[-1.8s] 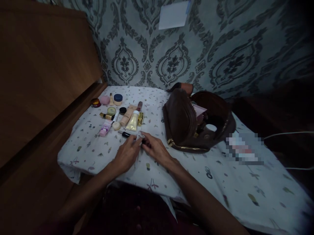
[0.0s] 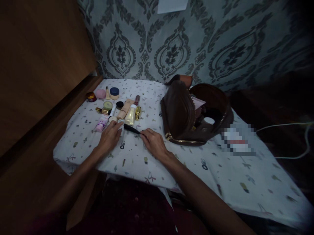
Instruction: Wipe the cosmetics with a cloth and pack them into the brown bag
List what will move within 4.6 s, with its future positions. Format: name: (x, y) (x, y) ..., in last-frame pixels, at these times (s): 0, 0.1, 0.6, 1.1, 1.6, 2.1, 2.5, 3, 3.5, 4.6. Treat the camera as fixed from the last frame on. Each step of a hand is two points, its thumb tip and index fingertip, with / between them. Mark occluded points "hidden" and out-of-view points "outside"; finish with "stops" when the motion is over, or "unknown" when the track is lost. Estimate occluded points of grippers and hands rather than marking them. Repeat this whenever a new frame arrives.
black cosmetic tube: (132, 129) (133, 131) (129, 129) (133, 131) (136, 132) (152, 133) (201, 133) (294, 112) (275, 108) (207, 110)
small white cloth: (121, 124) (121, 125) (139, 135) (121, 127) hidden hidden hidden hidden (185, 134) (188, 133)
left hand: (121, 129)/(125, 123) (121, 129)/(125, 122) (136, 144)/(143, 138) (119, 131)/(123, 126) (124, 129)/(129, 125) (138, 133)/(140, 130) (174, 136)/(174, 132) (185, 122)/(197, 114) (190, 123)/(195, 119) (190, 124)/(198, 120)
right hand: (141, 135)/(139, 135) (142, 134)/(140, 136) (142, 133)/(141, 134) (140, 135)/(140, 136) (139, 139)/(139, 133) (156, 133)/(154, 131) (218, 128)/(209, 132) outside (313, 95)/(296, 105) (207, 101)/(209, 108)

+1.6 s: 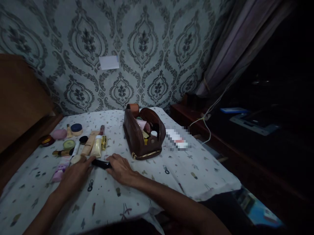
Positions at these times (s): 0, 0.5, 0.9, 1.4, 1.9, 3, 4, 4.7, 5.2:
black cosmetic tube: (102, 164) (113, 160) (139, 148) (166, 124) (163, 123) (144, 129) stops
left hand: (89, 165)/(95, 158) (103, 165)/(106, 159) (130, 156)/(131, 152) (136, 141)/(142, 132) (139, 141)/(143, 137) (139, 141)/(144, 136) (139, 142)/(144, 136) stops
right hand: (106, 170)/(105, 164) (117, 159)/(115, 157) (147, 141)/(145, 145) (178, 115)/(177, 120) (172, 114)/(171, 119) (144, 123)/(146, 127) (145, 128)/(142, 125) (150, 129)/(151, 133) (150, 131)/(154, 136)

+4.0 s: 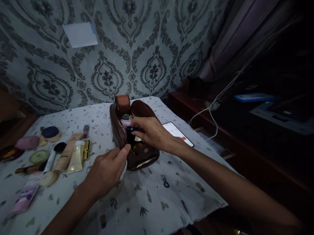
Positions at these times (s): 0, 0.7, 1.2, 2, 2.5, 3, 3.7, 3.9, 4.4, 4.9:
small white cloth: (123, 170) (121, 174) (123, 173) (95, 187) (89, 186) (78, 174) (80, 174) (81, 174) hidden hidden
left hand: (124, 156)/(131, 146) (124, 158)/(131, 145) (125, 159)/(132, 145) (96, 178)/(100, 167) (86, 177)/(91, 171) (74, 168)/(76, 162) (80, 165)/(78, 162) (80, 165)/(77, 163) (78, 166)/(80, 161) (75, 146)/(81, 142)
right hand: (133, 132)/(130, 129) (140, 134)/(142, 139) (140, 138)/(147, 144) (134, 147)/(139, 147) (125, 164)/(121, 168) (109, 180)/(107, 180) (134, 186)/(125, 184) (131, 192)/(123, 188) (124, 195)/(114, 194) (86, 190)/(79, 194)

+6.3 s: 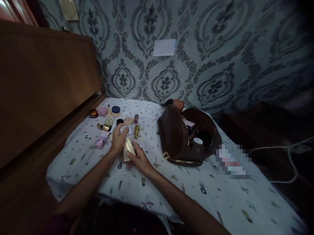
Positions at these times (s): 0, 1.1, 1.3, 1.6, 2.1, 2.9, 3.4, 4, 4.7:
pale yellow tube with white cap: (129, 149) (132, 146) (131, 145) (132, 142) (142, 136) (141, 134) (136, 133) (143, 135) (137, 139)
small white cloth: (125, 130) (123, 134) (123, 133) (123, 135) (135, 141) (137, 141) (135, 141) (133, 142) (131, 140)
left hand: (129, 127)/(128, 127) (128, 127)/(130, 128) (128, 126)/(129, 128) (124, 123)/(131, 126) (133, 130)/(136, 132) (136, 133)/(137, 131) unknown
right hand: (127, 151)/(127, 142) (132, 148)/(132, 144) (131, 148)/(131, 144) (131, 147)/(132, 143) (136, 144)/(136, 143) (138, 151)/(145, 132) (136, 150)/(140, 132) (142, 140)/(143, 136) (136, 147)/(138, 138)

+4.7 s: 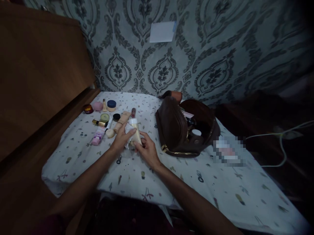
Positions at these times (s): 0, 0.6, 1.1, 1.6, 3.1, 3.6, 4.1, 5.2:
pale yellow tube with white cap: (135, 133) (144, 134) (195, 145) (244, 131) (216, 135) (254, 109) (203, 96) hidden
small white cloth: (129, 135) (133, 134) (172, 144) (182, 135) hidden hidden hidden (181, 130)
left hand: (137, 128)/(135, 125) (142, 136)/(139, 130) (182, 145)/(179, 146) (180, 138)/(190, 127) (173, 148)/(203, 149) (174, 136)/(198, 134) (175, 130)/(192, 129) (176, 133)/(192, 131)
right hand: (134, 142)/(136, 133) (147, 140)/(146, 134) (194, 154)/(194, 141) (247, 140)/(243, 127) (218, 135)/(211, 133) (256, 105)/(249, 107) (207, 95)/(209, 98) (178, 108)/(174, 108)

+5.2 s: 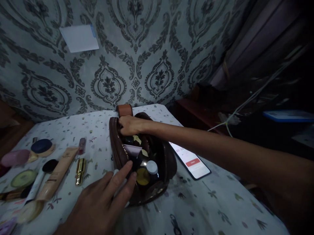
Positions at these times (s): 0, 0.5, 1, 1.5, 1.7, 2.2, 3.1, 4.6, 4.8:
small white cloth: (119, 183) (120, 184) (120, 185) (112, 198) (94, 212) hidden hidden hidden hidden
pink printed tube: (7, 227) (7, 227) (7, 227) (7, 227) (7, 227) (7, 227) (2, 225) hidden outside
left hand: (112, 193)/(134, 176) (108, 192)/(134, 175) (108, 193)/(134, 175) (101, 210)/(128, 184) (85, 224)/(108, 195) (47, 205)/(54, 189) outside outside/(51, 224) (43, 230)/(61, 204)
right hand: (122, 133)/(121, 131) (125, 134)/(123, 136) (117, 130)/(121, 135) (117, 127)/(125, 135) (119, 123)/(122, 128) outside outside outside outside

